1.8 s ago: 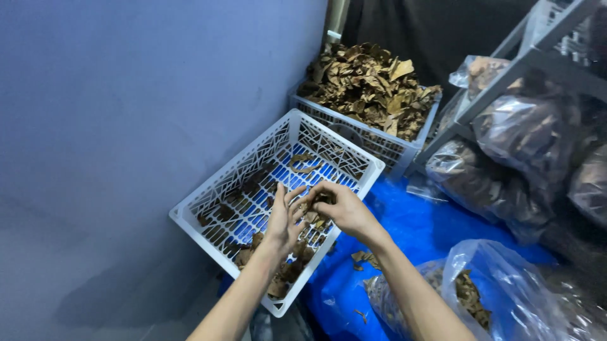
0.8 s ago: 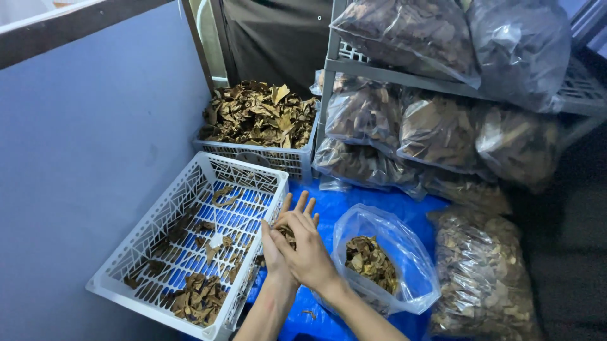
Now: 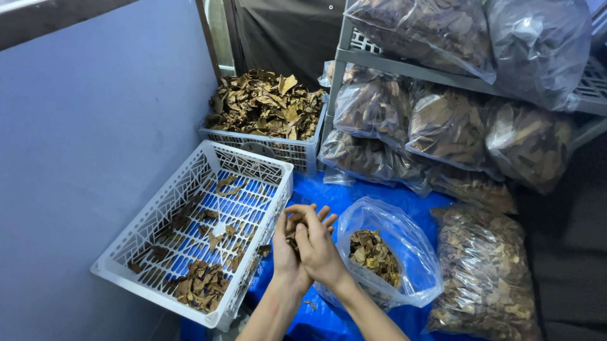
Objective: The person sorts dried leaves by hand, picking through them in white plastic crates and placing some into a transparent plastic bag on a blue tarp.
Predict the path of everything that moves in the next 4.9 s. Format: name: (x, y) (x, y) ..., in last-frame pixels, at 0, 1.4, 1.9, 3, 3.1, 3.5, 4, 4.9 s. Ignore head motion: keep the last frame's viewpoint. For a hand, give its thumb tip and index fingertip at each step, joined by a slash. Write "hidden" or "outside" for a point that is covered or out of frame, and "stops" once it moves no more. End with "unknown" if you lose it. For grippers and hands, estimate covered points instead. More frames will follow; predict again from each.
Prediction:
open transparent plastic bag: (381, 256) (367, 260) (370, 265) (371, 259) (371, 259) (375, 261) (379, 255) (379, 255)
handful of dried leaves: (295, 242) (362, 257) hidden hidden hidden hidden hidden hidden
left hand: (286, 211)/(314, 205) (371, 290)/(382, 273) (379, 293)/(394, 282) (337, 239)/(336, 251) (338, 238)/(343, 248) (290, 227)/(294, 216) (192, 262)/(188, 248) (174, 272)/(181, 267)
right hand: (277, 226)/(274, 194) (427, 245)/(417, 254) (436, 249)/(422, 235) (350, 288)/(339, 260) (349, 293)/(341, 263) (365, 272)/(346, 243) (280, 262)/(270, 252) (216, 273)/(196, 272)

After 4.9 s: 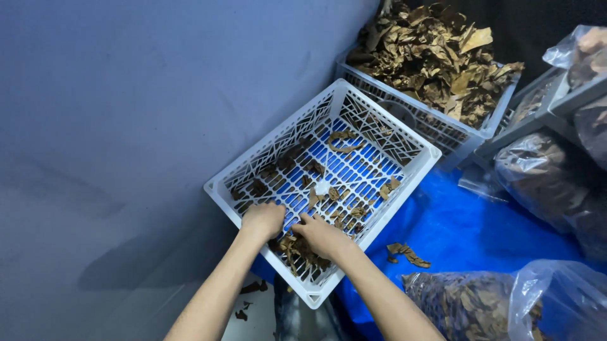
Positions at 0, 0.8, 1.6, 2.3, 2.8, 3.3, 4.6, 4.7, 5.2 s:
open transparent plastic bag: (517, 305) (517, 305) (517, 305) (517, 305) (517, 305) (517, 305) (527, 324) (540, 333) outside
handful of dried leaves: (292, 242) (368, 220) (429, 277) (427, 288) (448, 309) (464, 301) (488, 292) hidden hidden
left hand: (274, 221)/(279, 217) (346, 205)/(371, 214) (426, 260)/(443, 258) (416, 254)/(414, 272) (437, 278)/(468, 264) (470, 261)/(499, 261) (543, 331)/(533, 290) (536, 339)/(528, 300) (492, 317)/(504, 299)
right hand: (313, 240)/(292, 229) (387, 231)/(369, 201) (451, 291)/(442, 257) (483, 313)/(473, 274) (466, 329)/(448, 284) (495, 291)/(496, 265) outside/(595, 330) outside outside

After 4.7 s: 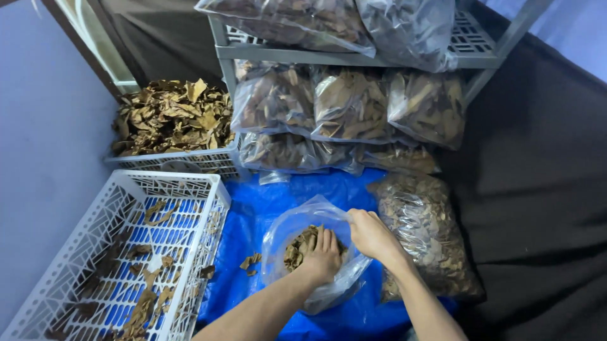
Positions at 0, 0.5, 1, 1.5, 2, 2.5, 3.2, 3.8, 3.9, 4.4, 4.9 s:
open transparent plastic bag: (318, 254) (319, 259) (324, 260) (325, 259) (327, 256) (337, 238) stops
large bunch of dried leaves: hidden hidden hidden hidden hidden (129, 126) (160, 116) (160, 103) (151, 98) (121, 200) (145, 227)
large bunch of dried leaves: hidden hidden hidden hidden hidden hidden hidden hidden hidden (132, 127) (145, 131)
left hand: (344, 254)/(332, 231) (331, 259)/(335, 239) (298, 240)/(315, 227) (270, 245)/(272, 229) (267, 241)/(259, 219) (146, 211)/(144, 202) (152, 118)/(130, 101) (160, 101)/(156, 94) (150, 96)/(142, 87) (112, 181)/(116, 189) (145, 144)/(129, 137)
right hand: (356, 222)/(351, 230) (363, 225)/(357, 234) (349, 230)/(353, 199) (318, 267)/(292, 270) (309, 284)/(290, 247) (218, 205)/(226, 199) (187, 113)/(206, 100) (169, 110)/(176, 118) (163, 104)/(172, 109) (108, 188)/(128, 183) (194, 140)/(204, 127)

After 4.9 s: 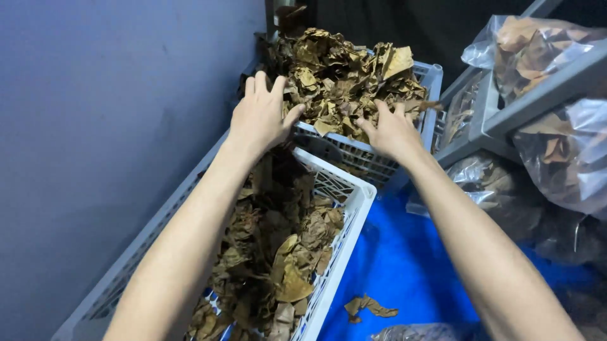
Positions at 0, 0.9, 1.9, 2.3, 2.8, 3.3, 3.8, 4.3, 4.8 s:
large bunch of dried leaves: (327, 99) (341, 78) (229, 287) hidden hidden hidden hidden hidden hidden
handful of dried leaves: hidden hidden hidden hidden hidden (265, 286) (265, 286) (297, 267) (295, 300)
left hand: (302, 110)/(283, 89) (329, 80)/(317, 48) (232, 268)/(241, 228) (225, 322)/(242, 286) (258, 325)/(247, 277) (267, 336)/(243, 270) (252, 311)/(237, 274) (277, 287)/(285, 265) (254, 310)/(272, 287)
right hand: (358, 123)/(373, 105) (333, 75)/(341, 57) outside/(228, 316) (297, 238)/(273, 232) (287, 277)/(278, 255) (290, 287)/(267, 258) (289, 275)/(293, 284) (322, 286)/(318, 260) (340, 300)/(332, 273)

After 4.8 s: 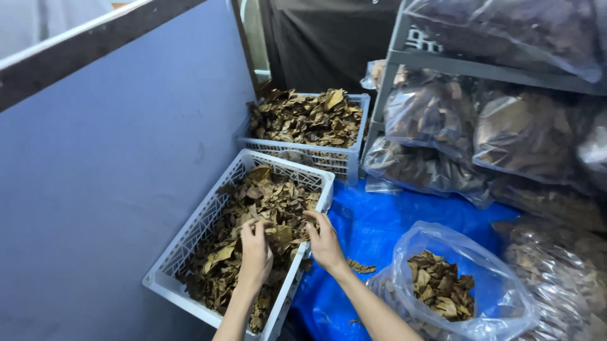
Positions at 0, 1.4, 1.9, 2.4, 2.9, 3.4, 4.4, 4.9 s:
open transparent plastic bag: (448, 286) (448, 286) (448, 286) (438, 285) (432, 289) (436, 290) (449, 285) (456, 295)
handful of dried leaves: (285, 232) (346, 272) (341, 285) (473, 262) hidden hidden hidden hidden
left hand: (261, 243)/(270, 226) (335, 247)/(360, 240) (325, 258)/(337, 257) (481, 265)/(473, 270) (443, 281)/(437, 259) (456, 293)/(437, 260) (443, 331)/(434, 328) (420, 333)/(443, 310)
right hand: (308, 223)/(303, 212) (356, 257)/(360, 231) (336, 278)/(343, 252) (492, 256)/(481, 240) (495, 258)/(475, 254) (502, 255)/(476, 236) (436, 309)/(408, 271) (447, 325)/(418, 278)

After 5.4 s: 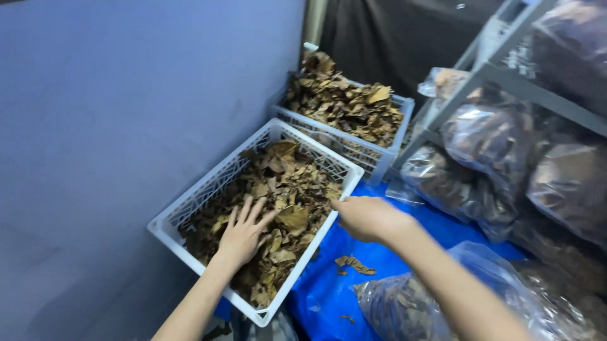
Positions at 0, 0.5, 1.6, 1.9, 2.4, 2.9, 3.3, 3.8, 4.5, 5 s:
handful of dried leaves: (292, 218) (292, 218) (292, 200) (304, 222) (345, 248) (356, 242) (367, 247) (374, 249) (352, 255) (361, 260)
left hand: (270, 238)/(274, 213) (267, 244)/(272, 231) (271, 197)/(268, 185) (282, 199)/(306, 196) (344, 224)/(356, 223) (364, 228)/(374, 233) (359, 240)/(370, 233) (348, 243)/(370, 236) (351, 240)/(369, 231) (351, 237)/(358, 254)
right hand: (343, 224)/(338, 209) (290, 222)/(277, 189) (309, 196)/(300, 186) (311, 220)/(307, 211) (363, 249)/(356, 234) (366, 247)/(361, 239) (373, 238)/(361, 236) (400, 231)/(388, 249) (374, 244)/(383, 242) (360, 243)/(379, 219)

